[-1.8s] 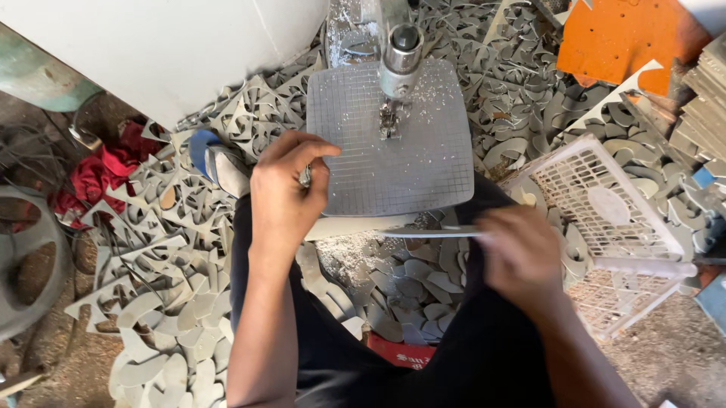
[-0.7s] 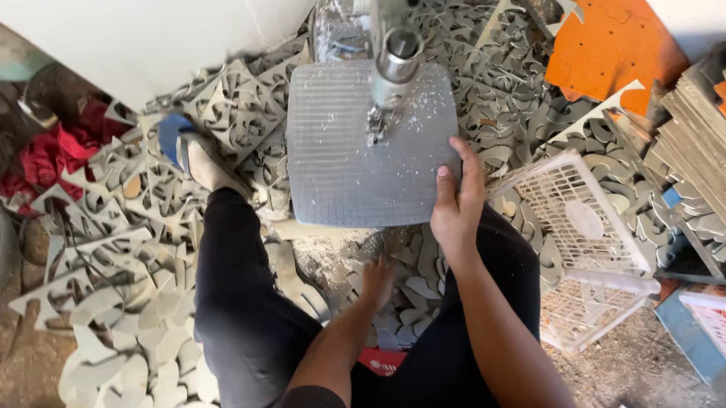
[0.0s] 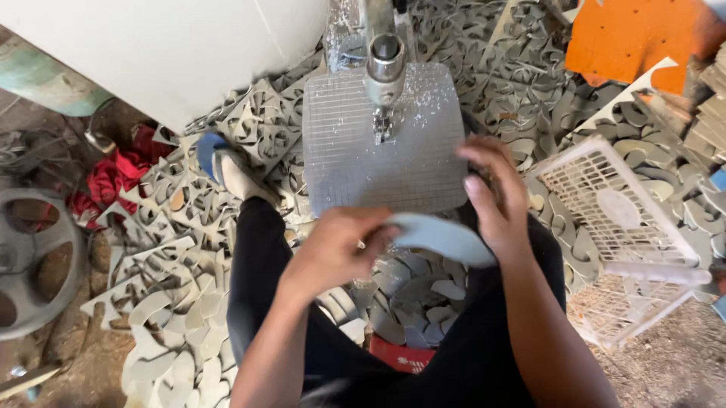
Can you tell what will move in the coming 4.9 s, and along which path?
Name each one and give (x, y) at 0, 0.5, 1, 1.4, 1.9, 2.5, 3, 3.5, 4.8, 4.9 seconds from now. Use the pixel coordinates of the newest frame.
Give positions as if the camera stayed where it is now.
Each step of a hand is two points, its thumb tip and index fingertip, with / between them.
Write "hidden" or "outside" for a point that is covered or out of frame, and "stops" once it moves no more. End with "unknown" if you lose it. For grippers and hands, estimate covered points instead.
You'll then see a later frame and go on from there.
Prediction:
curved grey cut-out piece: (437, 236) (409, 169) (431, 222) (423, 188) (401, 173) (399, 169) (398, 166) (395, 156) stops
left hand: (397, 235)/(399, 237) (363, 190)/(367, 163) (408, 204)/(402, 174) (400, 231)/(403, 197) (373, 194)/(373, 172) (374, 188)/(354, 168) (372, 185)/(359, 167) (370, 177)/(364, 160) (369, 166)/(362, 150) (368, 165)/(361, 148)
right hand: (466, 179)/(460, 154) (449, 172)/(450, 179) (447, 219)/(447, 193) (457, 200)/(464, 174) (426, 179)/(428, 152) (424, 180)/(434, 141) (423, 176)/(429, 148) (422, 168)/(426, 139) (416, 164)/(424, 137) (415, 165)/(424, 139)

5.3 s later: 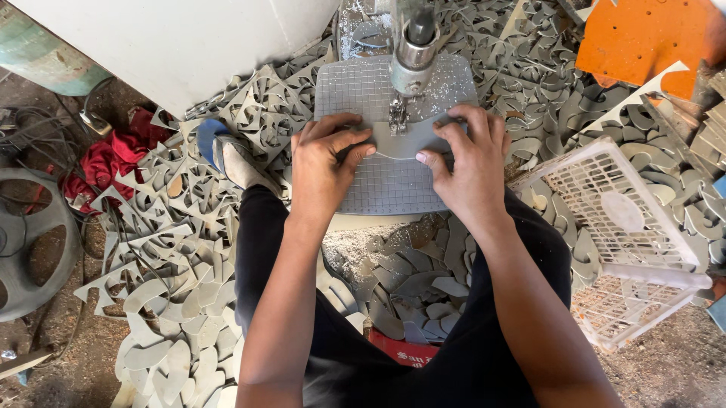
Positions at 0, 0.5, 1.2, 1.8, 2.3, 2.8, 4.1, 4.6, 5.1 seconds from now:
curved grey cut-out piece: (403, 142) (402, 140) (406, 144) (409, 144) (413, 148) (414, 156) (402, 145) (404, 143) (403, 138)
left hand: (374, 151)/(369, 133) (380, 149)/(365, 123) (425, 157)/(359, 102) (415, 164)/(369, 90) (404, 162)/(381, 90) (404, 161)/(379, 93) (392, 164)/(377, 119) (384, 156)/(377, 124) (377, 152)/(378, 119)
right hand: (420, 158)/(438, 134) (412, 159)/(436, 143) (427, 171)/(438, 142) (414, 175)/(442, 151) (402, 170)/(435, 153) (419, 184)/(436, 157) (393, 179)/(422, 115) (385, 173)/(425, 114) (377, 168)/(425, 113)

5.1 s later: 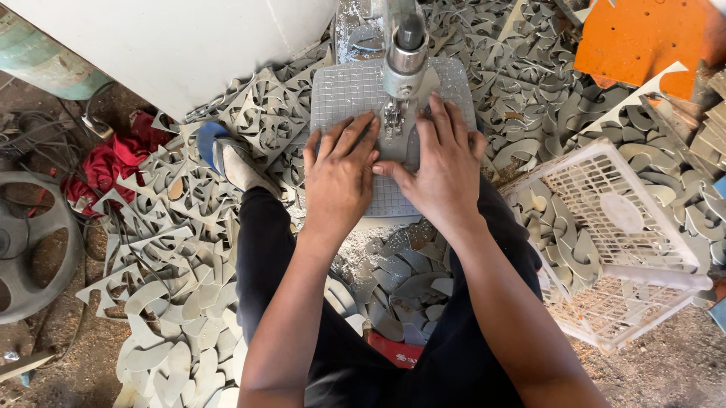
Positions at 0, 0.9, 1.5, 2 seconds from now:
curved grey cut-out piece: (400, 141) (401, 131) (402, 125) (403, 120)
left hand: (374, 155)/(375, 122) (370, 142)/(379, 113) (367, 136)/(381, 106) (357, 141)/(375, 115)
right hand: (375, 170)/(422, 116) (370, 158)/(420, 119) (369, 150)/(426, 119) (367, 146)/(429, 117)

